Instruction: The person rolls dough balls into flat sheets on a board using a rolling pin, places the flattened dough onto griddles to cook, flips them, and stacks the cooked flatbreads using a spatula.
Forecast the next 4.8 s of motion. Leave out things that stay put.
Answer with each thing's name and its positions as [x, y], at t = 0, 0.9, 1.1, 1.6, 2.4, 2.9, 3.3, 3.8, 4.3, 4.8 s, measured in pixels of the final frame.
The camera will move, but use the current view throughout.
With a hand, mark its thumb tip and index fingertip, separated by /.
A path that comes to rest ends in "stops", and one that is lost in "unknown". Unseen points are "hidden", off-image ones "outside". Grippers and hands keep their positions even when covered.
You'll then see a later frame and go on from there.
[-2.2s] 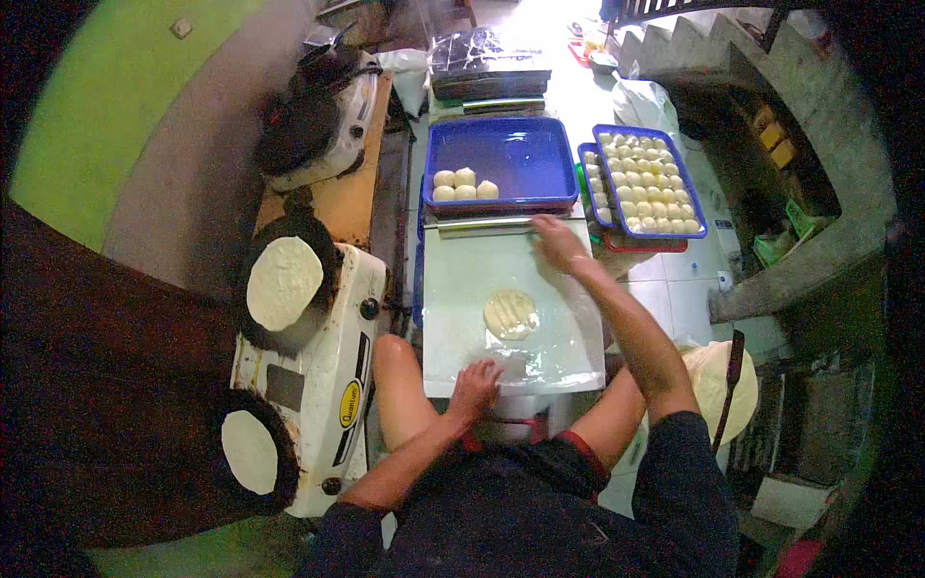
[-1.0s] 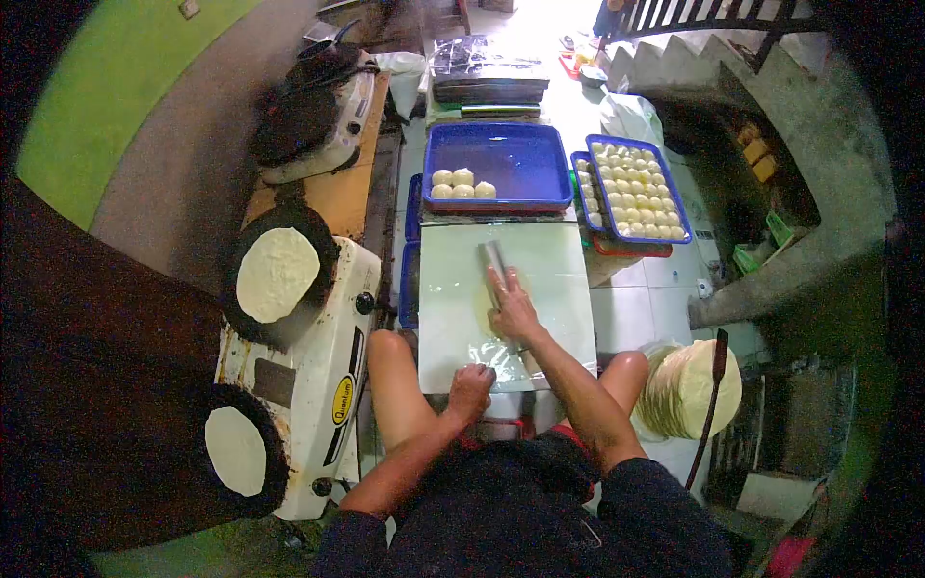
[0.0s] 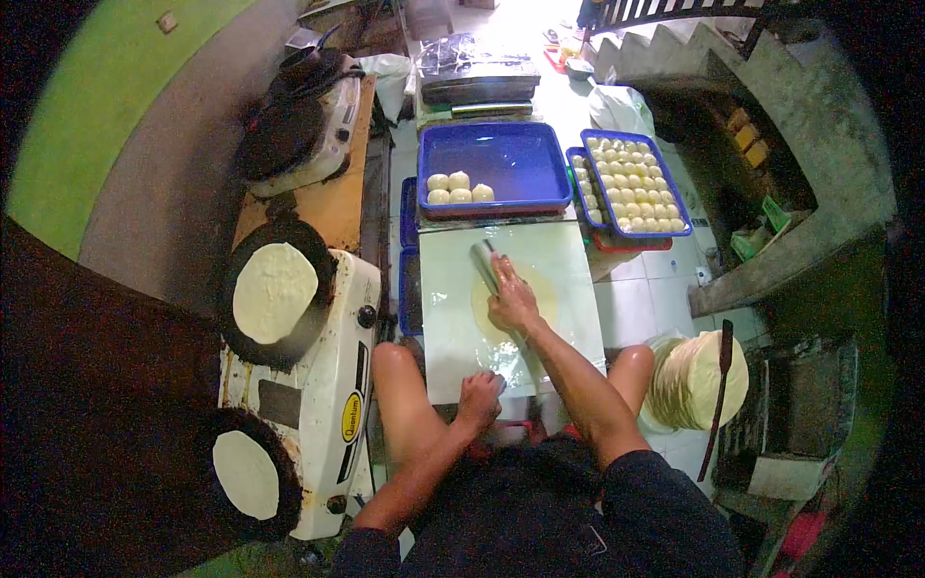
steel rolling pin: [500, 283] [512, 297] [511, 285] [495, 230] stops
long dark spatula: [721, 396] [721, 396] [721, 396] [728, 377] [378, 335] [312, 278] [266, 295] [384, 283] [304, 281] [639, 315]
round pale flatbread: [275, 293] [275, 293] [275, 293] [275, 293] [275, 293] [275, 293] [260, 284] [281, 283] [262, 287] [591, 257]
left hand: [492, 398]/[499, 387] [494, 394]/[501, 389] [497, 396]/[501, 391] [533, 306]/[532, 276] [481, 356]/[465, 322] [393, 407]/[380, 388] [399, 392]/[393, 377] [293, 301]/[249, 286] [249, 273]/[221, 246] [500, 312]/[499, 302]
right hand: [493, 300]/[497, 255] [514, 307]/[499, 281] [510, 295]/[498, 272] [705, 340]/[737, 321] [442, 367]/[417, 351] [335, 278]/[321, 273] [301, 290]/[288, 284] [426, 294]/[415, 282] [316, 289]/[309, 282] [658, 352]/[650, 317]

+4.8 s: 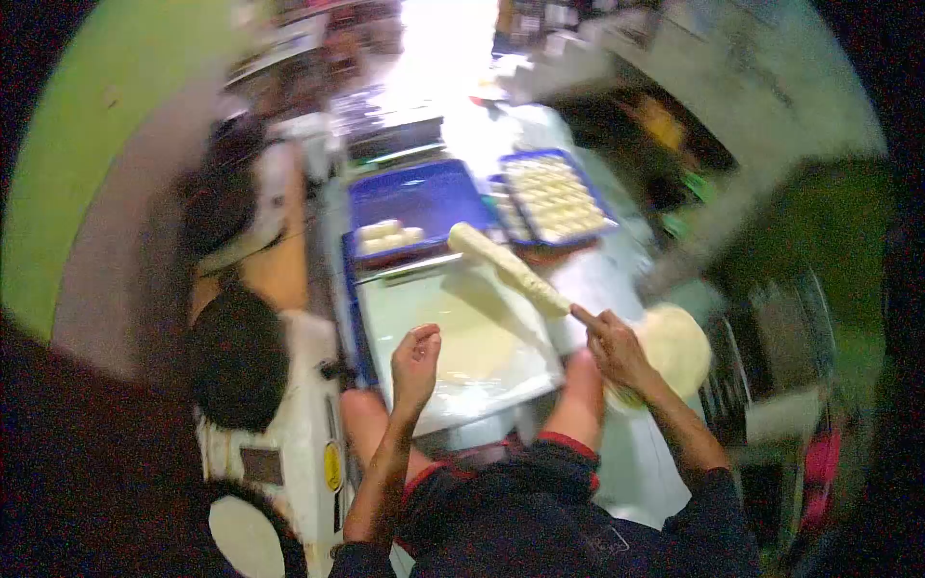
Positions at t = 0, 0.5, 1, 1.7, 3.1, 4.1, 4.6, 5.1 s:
long dark spatula: [569, 309] [714, 397] [698, 355] [684, 346] hidden hidden hidden [668, 331]
flattened dough round: [468, 335] [468, 335] [468, 335] [468, 335] [471, 340] [207, 328] [246, 360] [233, 349]
round pale flatbread: [509, 269] [682, 352] [682, 345] [667, 341] stops
left hand: [437, 337]/[434, 329] [637, 321]/[641, 333] [662, 342]/[646, 346] [479, 401]/[480, 384] [439, 325]/[434, 325] [193, 353]/[185, 338] [226, 355]/[215, 349] [198, 357]/[173, 351]
right hand: [594, 336]/[576, 306] [725, 408]/[719, 390] [714, 390]/[714, 390] [686, 382]/[696, 375] [475, 309]/[469, 299] [213, 317]/[196, 308] [229, 355]/[218, 345] [241, 386]/[240, 372]

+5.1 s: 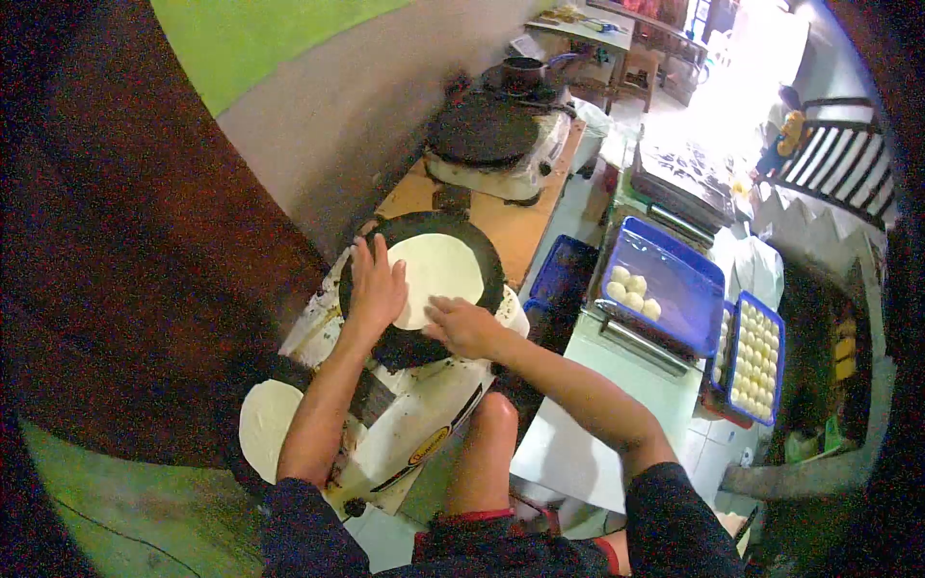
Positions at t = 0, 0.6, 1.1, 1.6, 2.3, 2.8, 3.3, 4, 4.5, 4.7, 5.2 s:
steel rolling pin: [643, 347] [643, 347] [643, 347] [643, 347] [643, 347] [643, 347] [617, 400] [611, 424] [619, 422] stops
clear plastic sheet: [662, 286] [662, 295] [611, 369] [615, 405] [663, 379] [629, 438] [611, 436] stops
pale dough ball: [652, 309] [652, 309] [652, 309] [670, 296] [618, 425] stops
left hand: [400, 265]/[374, 235] [597, 304]/[584, 319] [525, 399]/[517, 402] [597, 346]/[588, 338] [685, 377]/[682, 375] [597, 471]/[604, 468] [573, 489]/[578, 487] stops
right hand: [426, 330]/[430, 311] [677, 417]/[674, 404] [673, 316]/[671, 315] [672, 287]/[669, 284] [596, 417]/[626, 387] [691, 417]/[699, 402] [609, 408]/[618, 383] [604, 427]/[618, 405] [607, 432]/[622, 403] [614, 427]/[629, 402] [631, 408]/[628, 412]

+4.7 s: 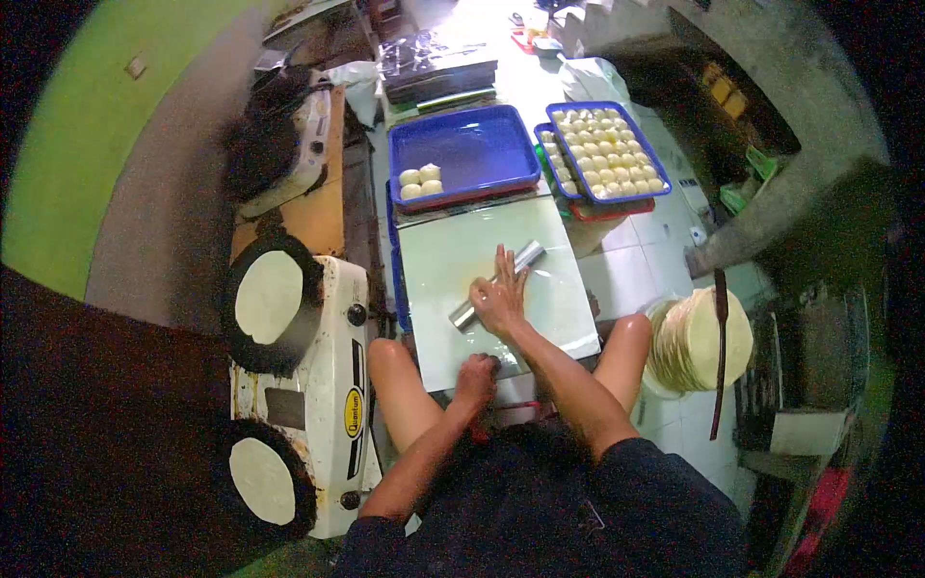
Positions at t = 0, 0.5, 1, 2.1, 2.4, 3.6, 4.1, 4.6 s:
steel rolling pin: [497, 285] [495, 283] [484, 275] [479, 252] [471, 217] stops
long dark spatula: [721, 351] [721, 351] [721, 351] [721, 351] [721, 351] [317, 467] [261, 489] [287, 414]
round pale flatbread: [262, 480] [262, 480] [262, 480] [262, 480] [262, 480] [262, 480] [248, 484] [258, 457]
left hand: [489, 377]/[494, 369] [489, 377]/[493, 370] [485, 378]/[493, 371] [499, 365]/[499, 358] [500, 287]/[487, 259] [380, 465]/[361, 454] [371, 483]/[363, 469] [261, 457]/[233, 459]
right hand: [478, 296]/[473, 268] [476, 271]/[481, 276] [475, 287]/[475, 241] [474, 261]/[462, 235] [554, 231]/[571, 195] [341, 473]/[321, 470] [281, 482]/[269, 481] [314, 418]/[296, 418]

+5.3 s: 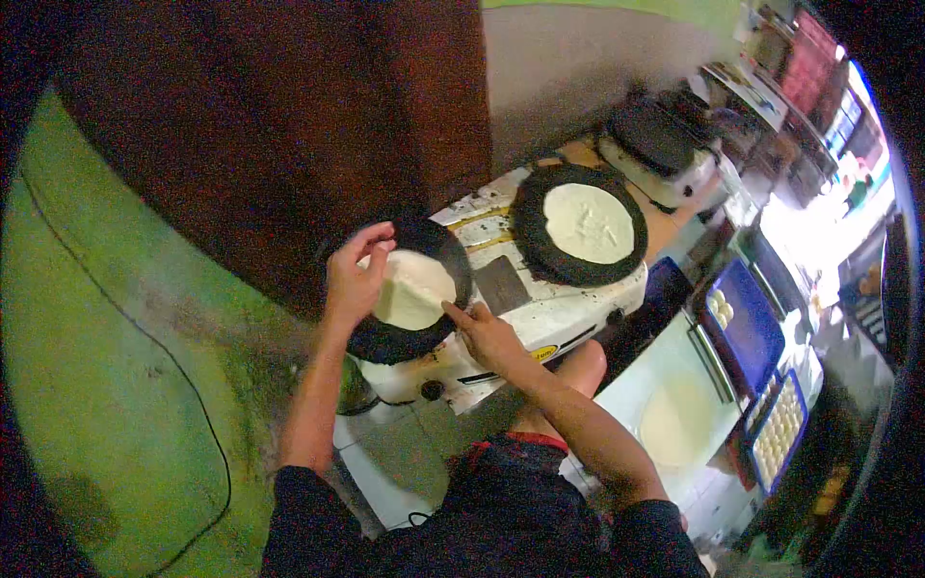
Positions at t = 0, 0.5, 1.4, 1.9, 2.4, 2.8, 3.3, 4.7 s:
long dark spatula: [441, 305] outside outside outside outside stops
clear plastic sheet: [671, 419] [671, 419] [671, 419] [671, 419] [664, 424] [730, 375] [743, 327] [743, 327]
round pale flatbread: [412, 289] [749, 546] outside outside stops
pale dough ball: [676, 420] [676, 420] [676, 420] [676, 420] [676, 420] [676, 420] [677, 426] [453, 249]
left hand: [384, 246]/[390, 230] [697, 472]/[697, 470] [689, 573]/[694, 563] [694, 517]/[709, 509] [677, 418]/[686, 410] [803, 348]/[812, 340] [684, 379]/[692, 367] [411, 231]/[413, 232]
right hand: [475, 336]/[455, 304] outside outside outside [683, 526]/[682, 524] [715, 404]/[713, 405] [695, 391]/[698, 385] [501, 250]/[469, 211]

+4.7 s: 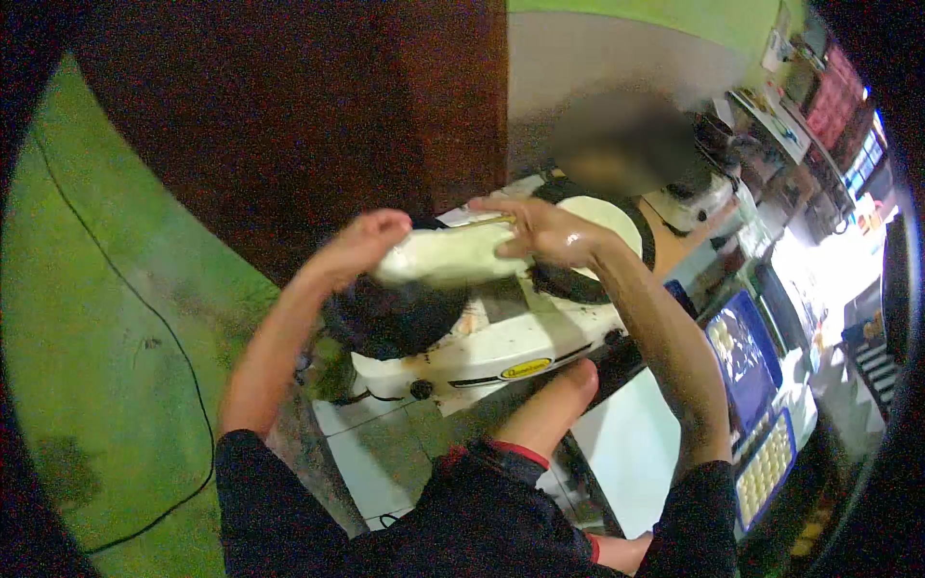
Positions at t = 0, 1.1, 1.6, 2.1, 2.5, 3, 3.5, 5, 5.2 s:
clear plastic sheet: [741, 357] [741, 357] [741, 357] [736, 367] [685, 407] [677, 429] [664, 435] [659, 460] [649, 453]
pale dough ball: [452, 253] [397, 277] stops
pale dough ball: [726, 344] [726, 344] [726, 344] [726, 344] [726, 344] [726, 344] [741, 343] [665, 449] [665, 449]
left hand: [412, 231]/[414, 232] [379, 308]/[374, 278] [522, 352]/[540, 332] [702, 329]/[686, 311] [652, 361]/[634, 347] [664, 382]/[678, 360] [687, 403]/[692, 395] [639, 453]/[643, 450] [607, 462]/[613, 462]
right hand: [498, 260]/[472, 217] [397, 342]/[400, 319] [566, 376]/[564, 364] [681, 483]/[678, 475] [754, 409]/[753, 404] [736, 335]/[739, 326] [738, 343]/[745, 342] [694, 482]/[696, 476] [716, 440]/[724, 426]

